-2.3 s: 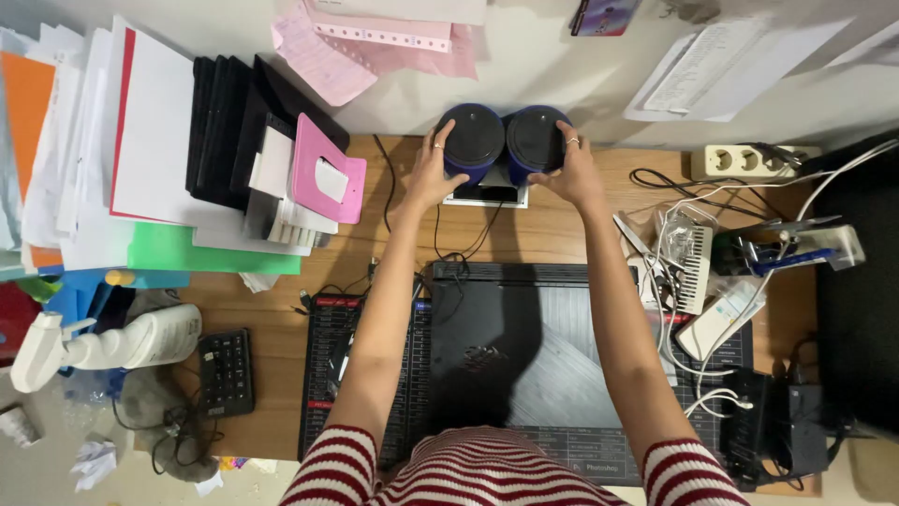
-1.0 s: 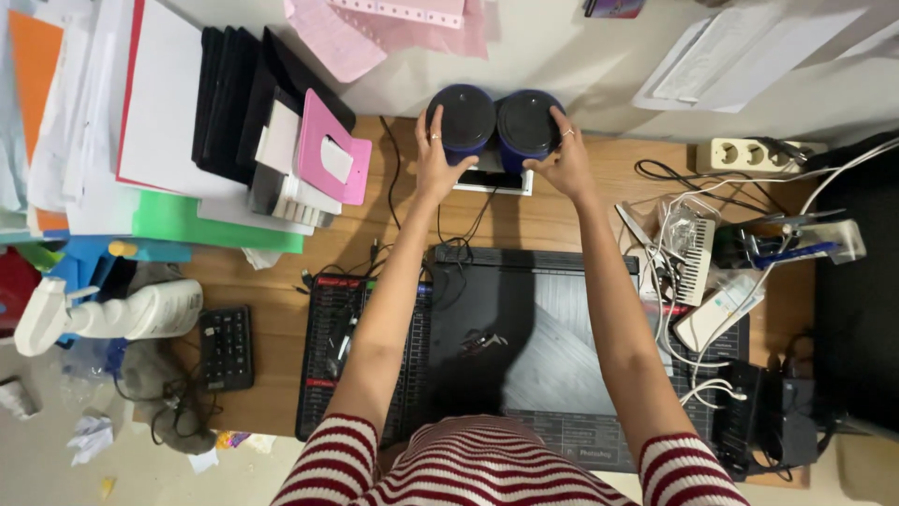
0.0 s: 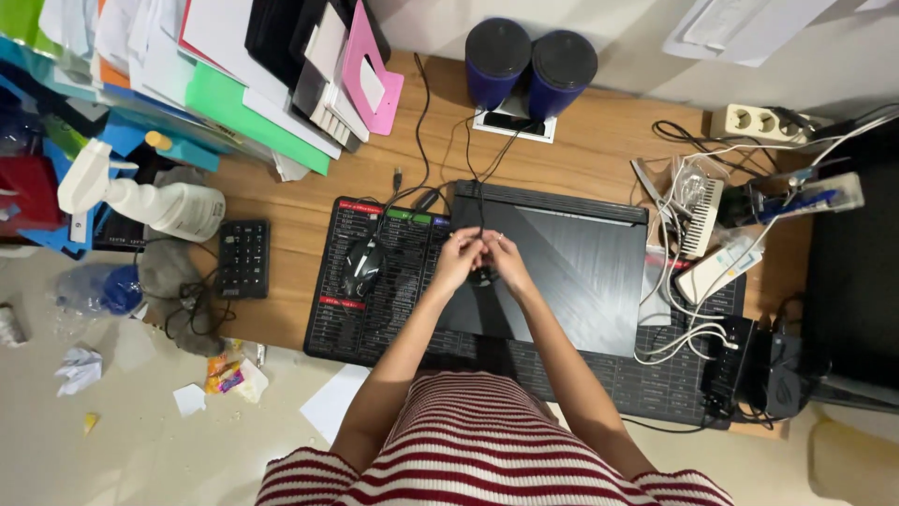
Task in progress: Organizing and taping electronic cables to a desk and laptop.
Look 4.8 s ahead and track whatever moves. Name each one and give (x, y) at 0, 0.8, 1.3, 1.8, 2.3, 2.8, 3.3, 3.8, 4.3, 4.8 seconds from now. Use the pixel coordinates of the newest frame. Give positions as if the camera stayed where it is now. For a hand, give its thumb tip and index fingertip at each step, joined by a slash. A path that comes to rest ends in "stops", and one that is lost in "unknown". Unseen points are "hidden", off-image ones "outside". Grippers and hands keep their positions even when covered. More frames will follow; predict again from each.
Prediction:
black speaker cable with inline control: (482, 256) (510, 275) (537, 260) (541, 224) (567, 241) (568, 255) (599, 259) (602, 226) (592, 285) (578, 347)
left hand: (480, 243)/(482, 233) (444, 192)/(459, 188) (501, 339)/(515, 341) (468, 335)/(477, 330) (503, 239)/(497, 210) (522, 214)/(528, 216) (489, 199)/(490, 204) (463, 191)/(466, 193) (467, 213)/(470, 216) (527, 246)/(537, 240)
right hand: (486, 235)/(476, 240) (530, 265)/(522, 265) (529, 266)/(526, 261) (552, 210)/(543, 206) (562, 238)/(573, 227) (601, 262)/(578, 243) (612, 234)/(635, 217) (744, 237)/(797, 212) outside (665, 354)/(647, 338)

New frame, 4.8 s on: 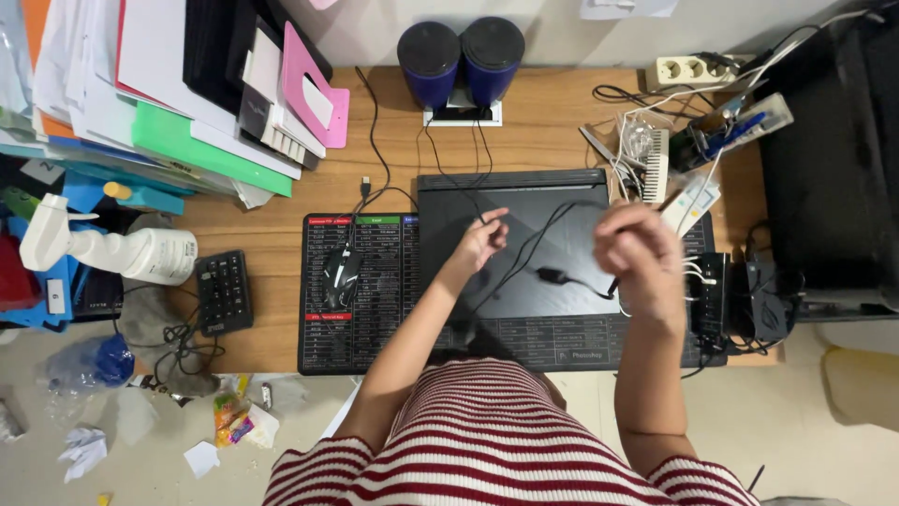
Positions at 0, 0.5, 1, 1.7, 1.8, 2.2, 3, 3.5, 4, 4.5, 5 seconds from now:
black speaker cable with inline control: (552, 275) (501, 283) (474, 281) (471, 259) (485, 236) (485, 165) (468, 142) (464, 157) (469, 166) (448, 194) (448, 194)
left hand: (496, 219)/(506, 213) (475, 226)/(483, 231) (454, 233)/(460, 223) (454, 197)/(464, 195) (450, 194)/(462, 193) (446, 189)/(460, 198) (481, 206)/(480, 212) (453, 189)/(463, 200) (474, 188)/(480, 200) (464, 237)/(452, 229) (422, 323)/(425, 319)
right hand: (617, 241)/(600, 234) (552, 176)/(547, 170) (508, 211)/(509, 193) (512, 241)/(514, 235) (512, 197)/(517, 191) (492, 104)/(503, 106) (499, 96)/(497, 104) (480, 180)/(486, 178) (470, 208)/(476, 205) (458, 259)/(469, 226) (426, 360)/(409, 339)

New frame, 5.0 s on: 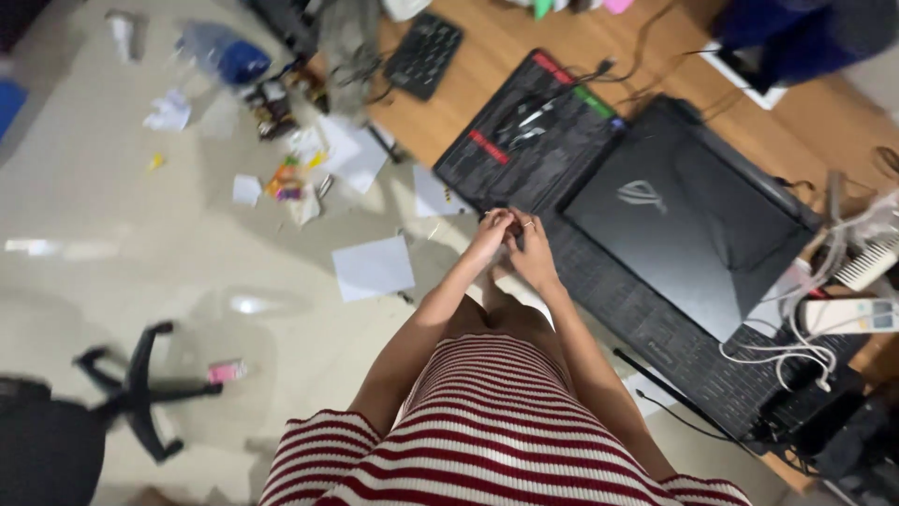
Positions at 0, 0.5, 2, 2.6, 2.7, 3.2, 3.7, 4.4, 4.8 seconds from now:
left hand: (511, 213)/(514, 213) (366, 306)/(372, 300) (145, 345)/(156, 335) (156, 354)/(166, 344) (160, 342)/(171, 334) (133, 256)/(145, 249) (134, 218)/(142, 213) (161, 214)/(169, 208) (176, 204)/(185, 200)
right hand: (508, 237)/(513, 208) (383, 330)/(374, 311) (164, 308)/(156, 309) (173, 332)/(169, 332) (176, 322)/(171, 321) (159, 248)/(154, 250) (139, 206)/(135, 208) (156, 158)/(151, 156) (153, 153)/(137, 129)

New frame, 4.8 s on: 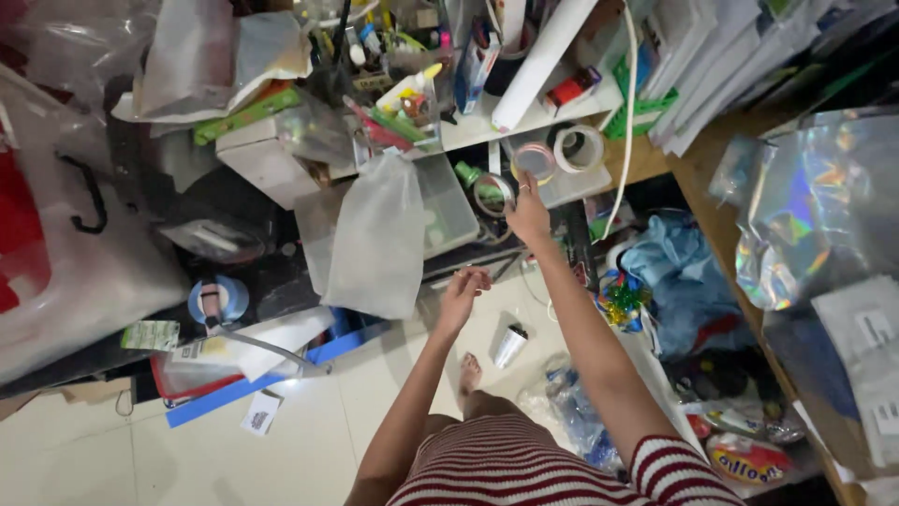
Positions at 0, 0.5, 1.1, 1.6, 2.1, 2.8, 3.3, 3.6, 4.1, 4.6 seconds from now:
yellow masking tape roll: (532, 163) (488, 206) (595, 371) (799, 447) outside outside outside outside outside outside
left hand: (479, 274)/(486, 274) (436, 273)/(445, 272) (549, 404)/(565, 366) (711, 472)/(752, 470) outside outside outside outside outside outside
right hand: (508, 200)/(523, 167) (484, 234)/(489, 227) (589, 408)/(612, 396) (736, 481)/(779, 473) outside outside outside outside outside outside

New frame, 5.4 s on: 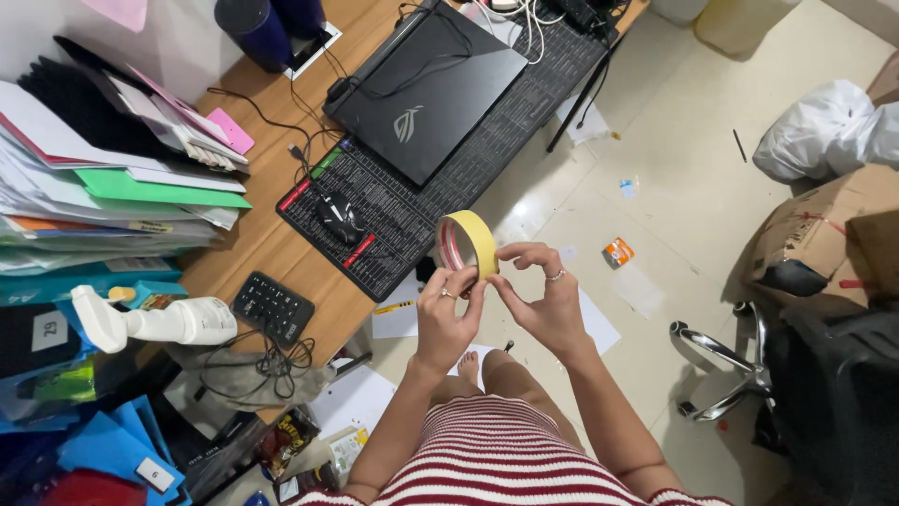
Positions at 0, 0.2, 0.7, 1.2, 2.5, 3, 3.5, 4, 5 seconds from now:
yellow masking tape roll: (466, 246) (476, 213) (528, 113) (552, 20) outside outside outside outside outside
left hand: (482, 283)/(478, 270) (494, 251)/(489, 236) (548, 157)/(544, 142) (568, 66)/(565, 50) outside outside outside outside outside
right hand: (492, 279)/(517, 260) (512, 242)/(536, 228) (562, 131)/(580, 113) (574, 52)/(600, 23) outside outside outside outside outside

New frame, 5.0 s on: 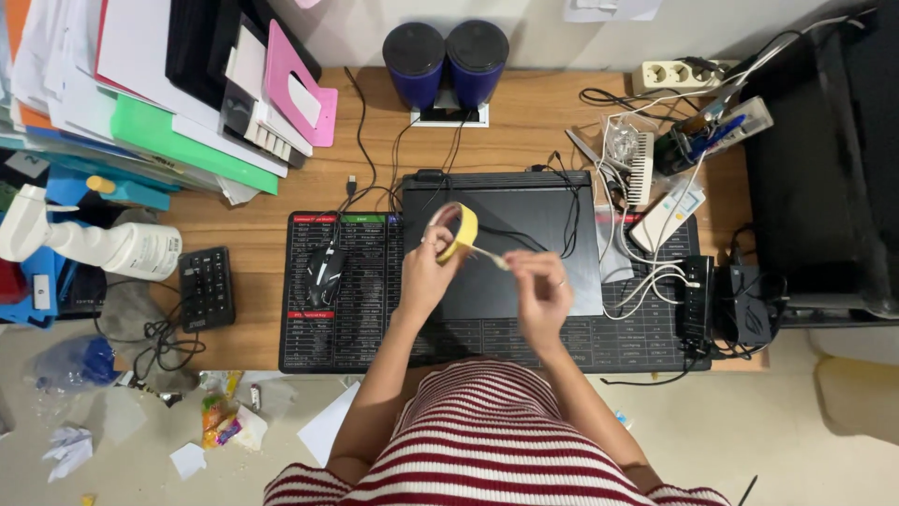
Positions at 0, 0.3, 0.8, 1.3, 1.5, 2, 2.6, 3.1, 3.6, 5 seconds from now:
yellow masking tape roll: (451, 232) (455, 247) (423, 251) (410, 254) (411, 262) (422, 270) (361, 273) (376, 307) (386, 300) (386, 300)
strip of yellow masking tape: (490, 256) (508, 244) (468, 264) (462, 260) (463, 271) (454, 272) (480, 259) (491, 321) (498, 327) (509, 320)
left hand: (464, 245)/(457, 242) (484, 261)/(487, 241) (463, 255)/(457, 253) (450, 260)/(448, 252) (453, 265)/(449, 259) (450, 265)/(448, 267) (381, 261)/(378, 260) (402, 294)/(397, 280) (463, 301)/(450, 269) (441, 230)/(432, 214)
right hand: (515, 269)/(516, 269) (532, 244)/(548, 232) (461, 279)/(468, 254) (467, 275)/(466, 264) (455, 277)/(465, 273) (455, 276)/(463, 274) (486, 267)/(481, 254) (493, 317)/(500, 305) (499, 317)/(516, 321) (483, 227)/(482, 227)

